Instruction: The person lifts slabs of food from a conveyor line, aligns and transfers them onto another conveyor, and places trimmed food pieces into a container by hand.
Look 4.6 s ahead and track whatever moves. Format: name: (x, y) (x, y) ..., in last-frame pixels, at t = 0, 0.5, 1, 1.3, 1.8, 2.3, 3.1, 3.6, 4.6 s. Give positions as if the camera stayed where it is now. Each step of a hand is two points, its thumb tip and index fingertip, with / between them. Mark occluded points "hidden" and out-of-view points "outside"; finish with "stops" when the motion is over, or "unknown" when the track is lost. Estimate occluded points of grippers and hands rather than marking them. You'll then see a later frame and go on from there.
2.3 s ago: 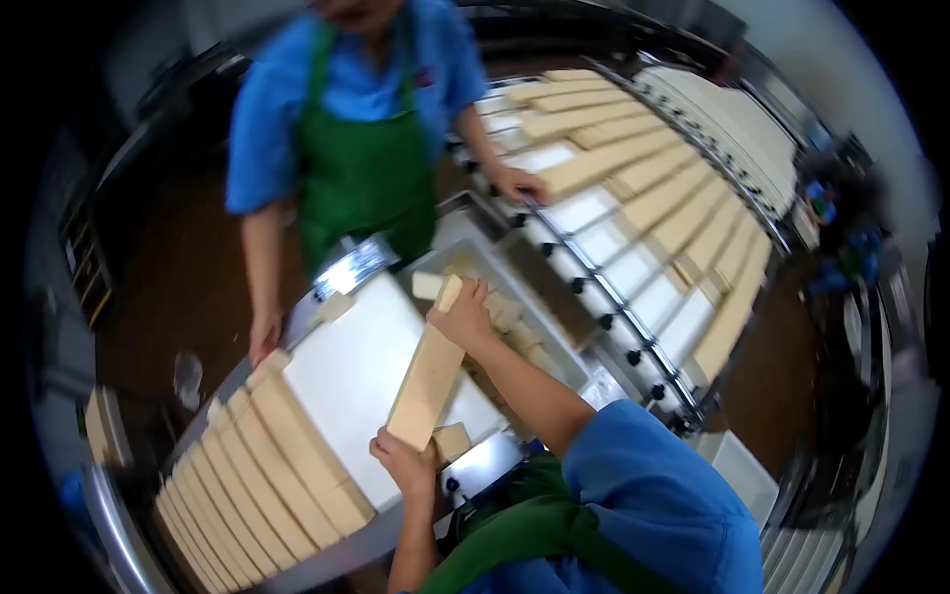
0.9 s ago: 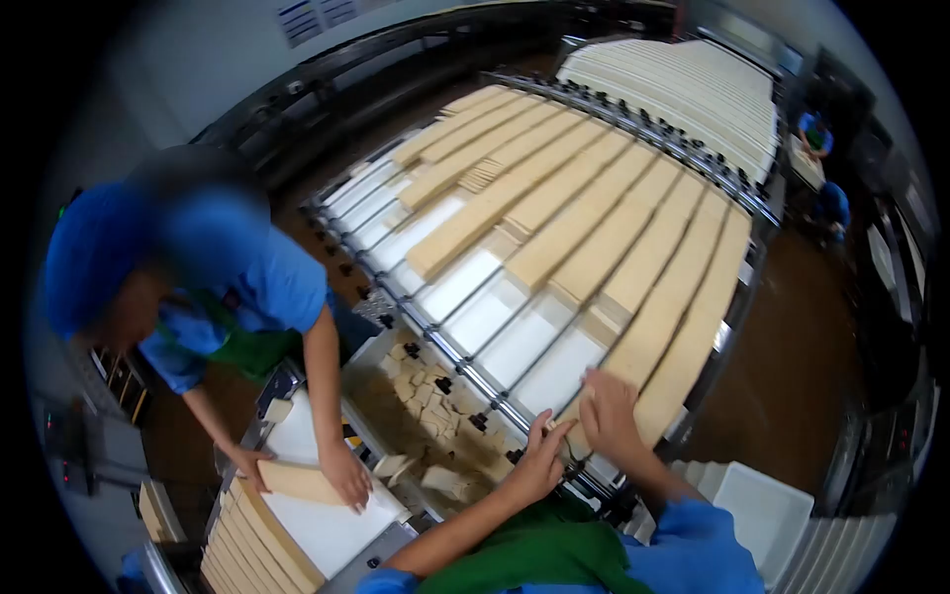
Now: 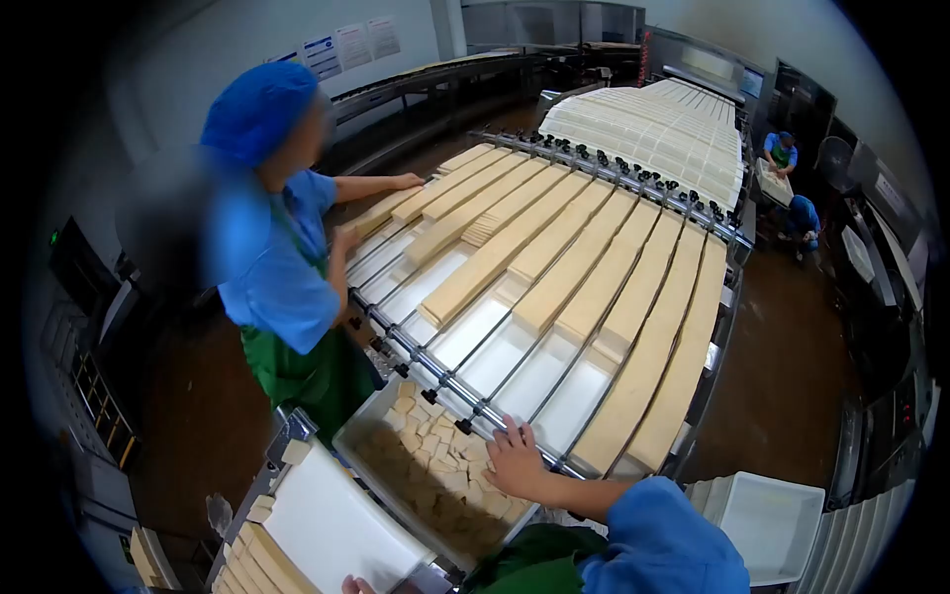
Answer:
long beige wafer slab: (276, 561) (296, 576) (286, 576) (288, 577) (341, 528) (421, 421) (457, 334) (489, 300) hidden
left hand: (355, 583)/(350, 579) outside outside outside (373, 588)/(338, 574) (406, 491)/(368, 463) (412, 390)/(392, 356) (426, 372)/(413, 346) unknown
right hand: (488, 474)/(489, 443) (378, 521)/(372, 494) (274, 545)/(263, 520) (255, 549)/(248, 525) (325, 491)/(340, 457) (455, 357)/(491, 338) (492, 284)/(508, 284) (427, 356)/(428, 341) unknown

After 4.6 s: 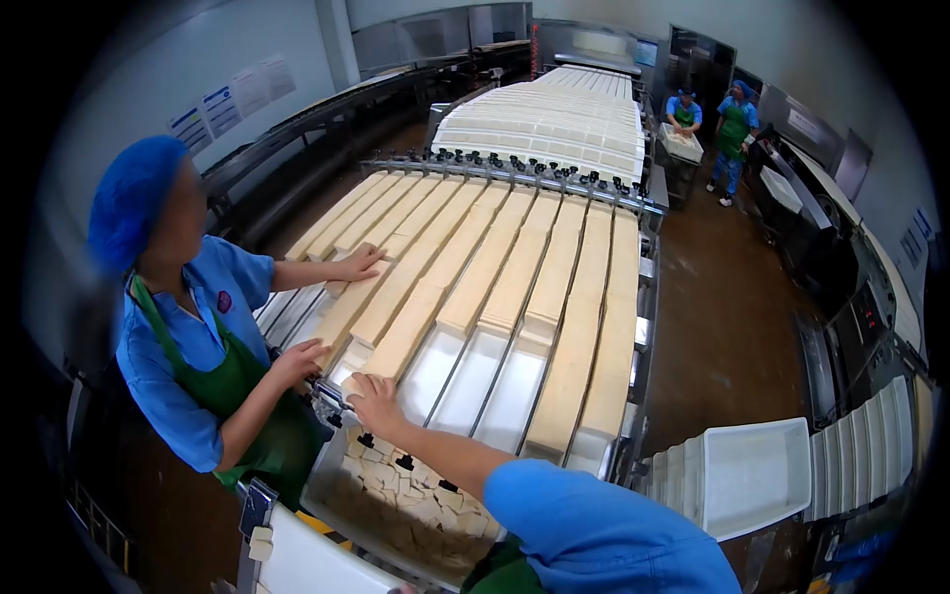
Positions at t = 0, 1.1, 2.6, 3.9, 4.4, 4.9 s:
long beige wafer slab: hidden hidden outside (382, 533) (499, 428) (510, 392)

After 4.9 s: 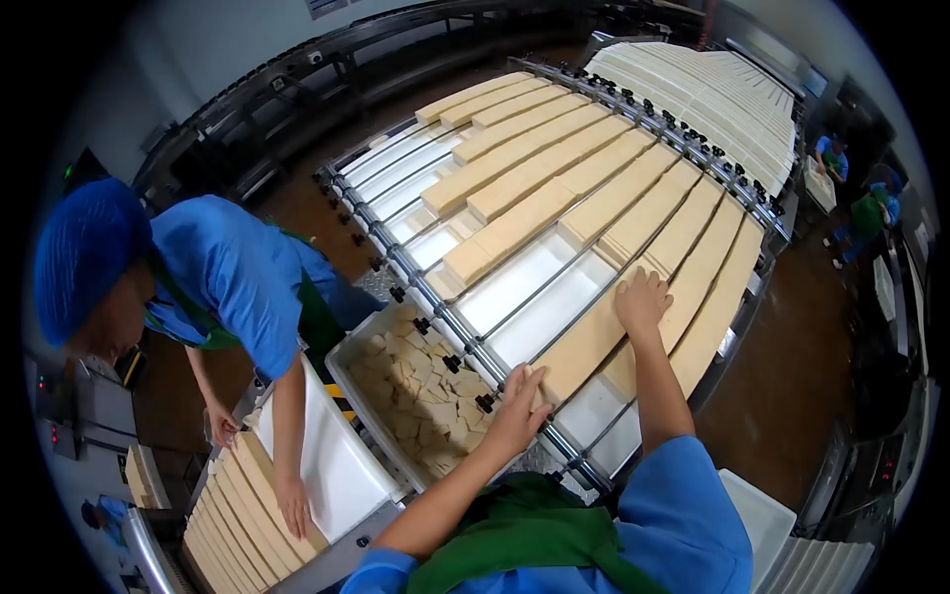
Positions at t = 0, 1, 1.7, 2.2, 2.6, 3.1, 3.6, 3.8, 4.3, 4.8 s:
long beige wafer slab: (586, 339) (621, 308) (621, 308) (621, 308) (621, 308) (621, 308) hidden hidden hidden hidden
long beige wafer slab: (255, 512) (241, 520) (237, 510) (254, 498) (312, 445) (488, 352) (540, 314) (552, 305) (562, 299) (586, 272)
left hand: (547, 407)/(541, 371) (318, 526)/(294, 538) (308, 530)/(284, 541) (315, 528)/(292, 533) (339, 493)/(304, 478) (443, 418)/(422, 380) (496, 378)/(485, 343) (505, 361)/(500, 332) (401, 422)/(387, 403) (305, 548)/(286, 561)
right hand: (623, 286)/(640, 279) (384, 401)/(371, 373) (246, 469)/(238, 442) (250, 454)/(253, 422) (340, 387)/(369, 355) (564, 279)/(578, 282) (595, 250)/(608, 251) (592, 253)/(611, 245) (550, 268)/(574, 245) (349, 398)/(334, 371)

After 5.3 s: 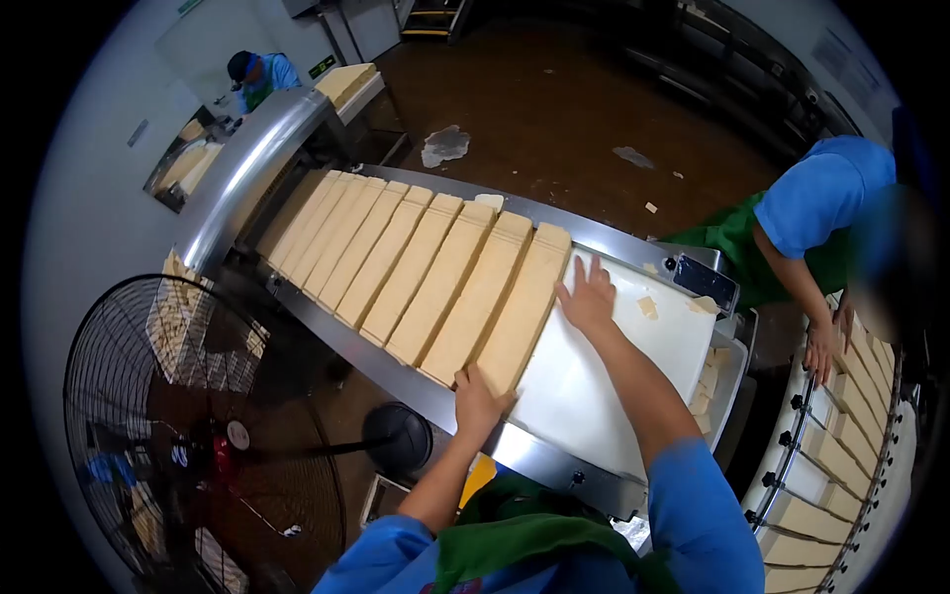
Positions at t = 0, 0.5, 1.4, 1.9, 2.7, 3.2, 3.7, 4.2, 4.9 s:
long beige wafer slab: (524, 309) (542, 335) (811, 472) (816, 482) (808, 479) (810, 523) (810, 523) hidden hidden
long beige wafer slab: hidden hidden hidden hidden (539, 334) (539, 334) (525, 315) (527, 319) (737, 448)
square wafer offcut: hidden hidden hidden hidden (762, 462) (534, 413) (534, 413) (534, 413) hidden
left hand: (511, 394)/(476, 370) (523, 404)/(491, 370) (777, 471)/(806, 443) (789, 469)/(807, 458) (762, 482)/(776, 466) (617, 432)/(611, 416) (508, 399)/(470, 369) (521, 401)/(478, 367) (681, 478)/(669, 420)
right hand: (558, 285)/(581, 258) (567, 280)/(599, 259) (828, 473)/(824, 485) (832, 485)/(825, 489) (826, 476)/(832, 484) (761, 467)/(768, 454) (605, 348)/(618, 328) (529, 251)/(553, 232) (769, 436)/(783, 449)

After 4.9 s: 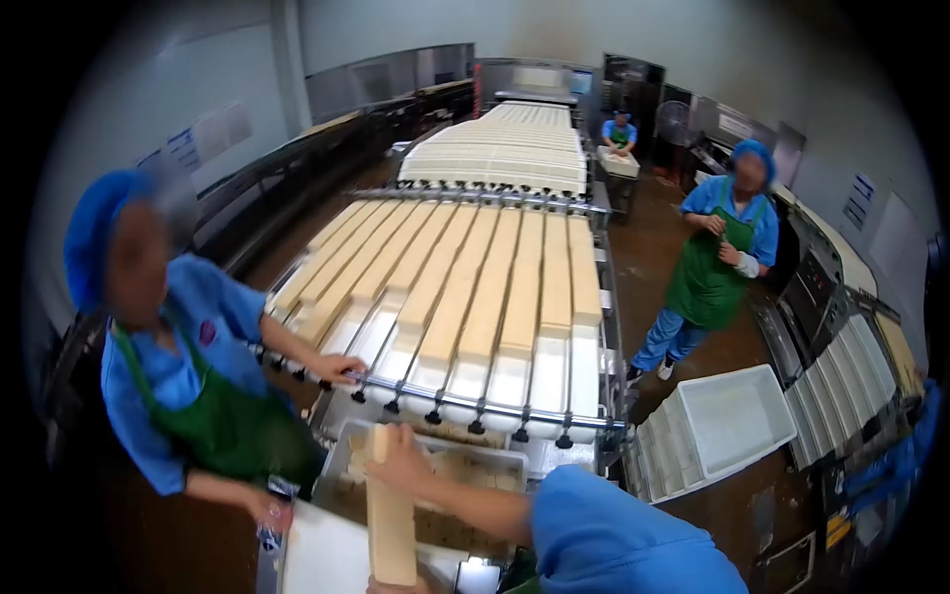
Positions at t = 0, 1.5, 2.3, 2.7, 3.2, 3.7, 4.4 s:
long beige wafer slab: (390, 505) (599, 340) (604, 357) (602, 353) (602, 347) (598, 337) (570, 339)
left hand: (426, 565)/(378, 582) (574, 437)/(576, 431) (418, 577)/(403, 574) (485, 541)/(480, 542) (475, 547)/(467, 543) stops
right hand: (374, 466)/(390, 430) (595, 413)/(599, 381) (592, 409)/(601, 381) (592, 408)/(596, 388) (587, 417)/(582, 404) (577, 418)/(571, 392) (577, 409)/(574, 377)

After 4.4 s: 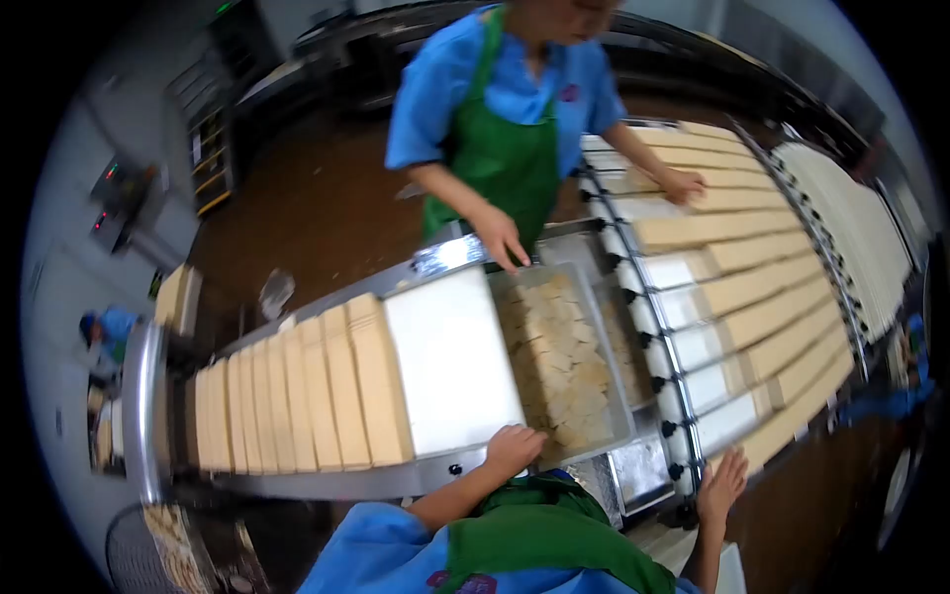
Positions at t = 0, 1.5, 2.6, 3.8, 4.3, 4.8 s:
long beige wafer slab: (380, 379) (318, 384) (708, 413) (789, 394) (761, 409) (763, 401)
small wafer offcut: hidden hidden hidden (639, 412) (579, 430) (519, 444)
left hand: (538, 443)/(542, 437) (388, 459)/(354, 447) (611, 457)/(620, 406) (655, 426)/(664, 385) (555, 426)/(554, 401) (410, 446)/(377, 443)
right hand: (706, 469)/(734, 449) (334, 332)/(342, 305) (734, 386)/(748, 397) (706, 444)/(714, 419) (700, 430)/(705, 416) (711, 420)/(734, 406)

